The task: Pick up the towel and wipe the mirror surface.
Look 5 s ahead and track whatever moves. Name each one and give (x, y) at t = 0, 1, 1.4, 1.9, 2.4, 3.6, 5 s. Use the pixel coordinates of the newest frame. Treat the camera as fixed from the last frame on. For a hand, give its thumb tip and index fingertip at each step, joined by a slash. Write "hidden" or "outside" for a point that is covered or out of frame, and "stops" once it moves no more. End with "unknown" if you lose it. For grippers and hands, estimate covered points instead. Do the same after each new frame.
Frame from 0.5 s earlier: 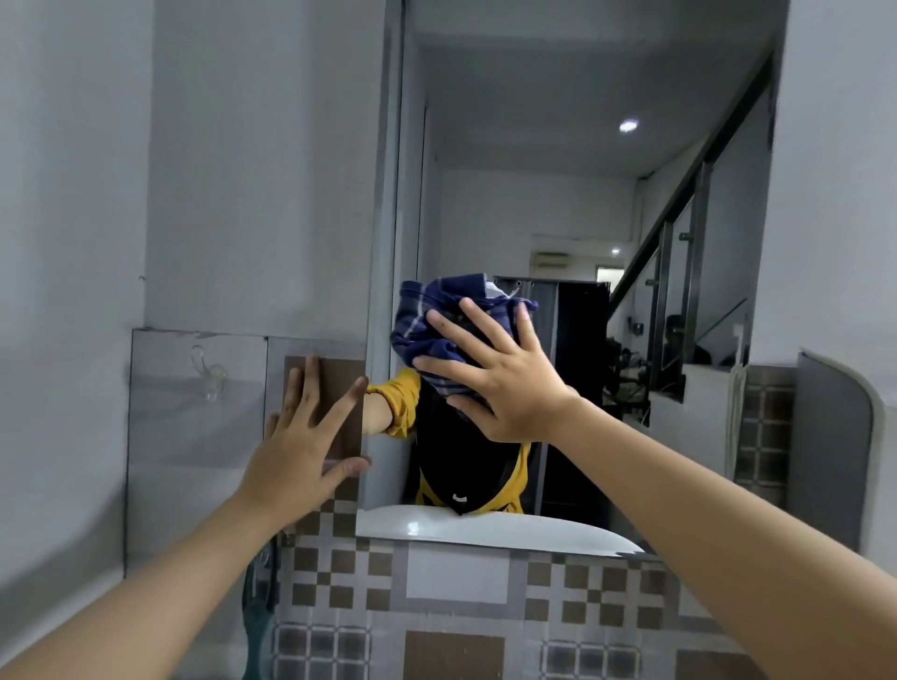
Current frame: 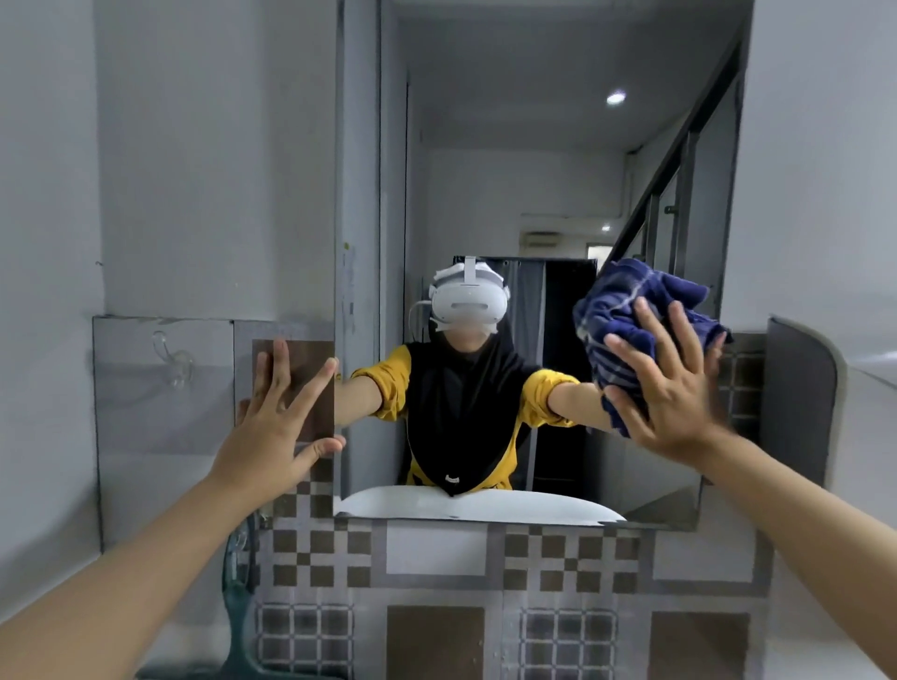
blue plaid towel: (645, 334) (483, 366) (379, 356) (444, 407) (632, 412) (459, 437) (626, 499)
left hand: (342, 441)/(329, 356) (345, 473)/(337, 385) (347, 502)/(332, 425) (343, 504)/(336, 431) (342, 511)/(339, 437) (341, 516)/(334, 436) (335, 543)/(316, 435)
right hand: (607, 373)/(612, 324) (422, 401)/(441, 352) (347, 411)/(333, 364) (443, 464)/(409, 431) (598, 455)/(593, 408) (405, 469)/(420, 423) (595, 552)/(593, 504)

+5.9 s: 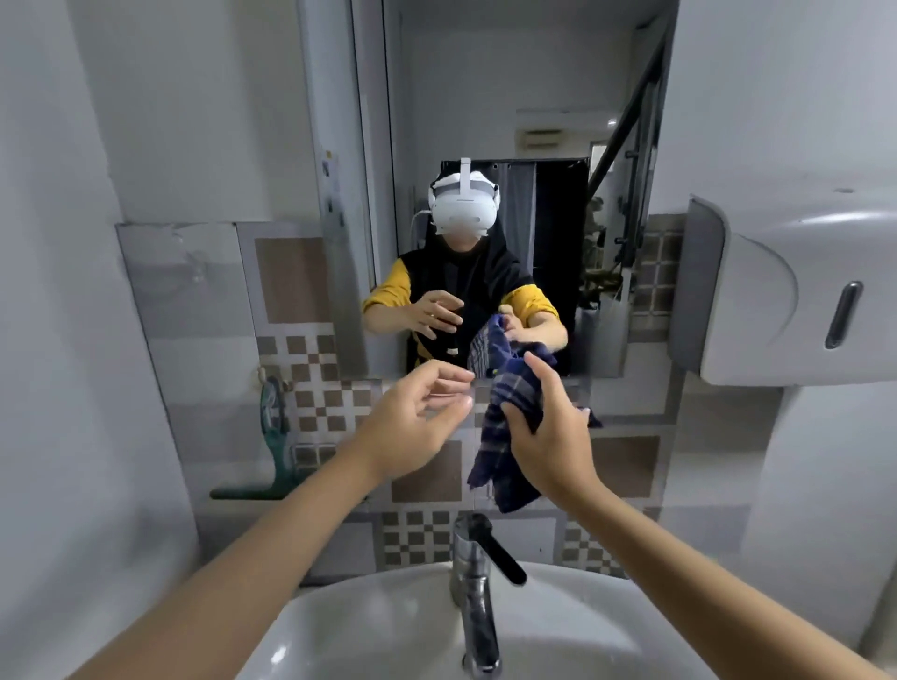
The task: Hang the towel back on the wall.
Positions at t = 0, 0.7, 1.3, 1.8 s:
blue plaid towel: (514, 425) (299, 455) (198, 407) (153, 276)
left hand: (469, 397)/(478, 381) (299, 416)/(290, 393) (176, 348)/(179, 318) (117, 234)/(129, 210)
right hand: (508, 405)/(523, 356) (322, 418)/(327, 377) (214, 342)/(216, 310) (158, 229)/(164, 202)

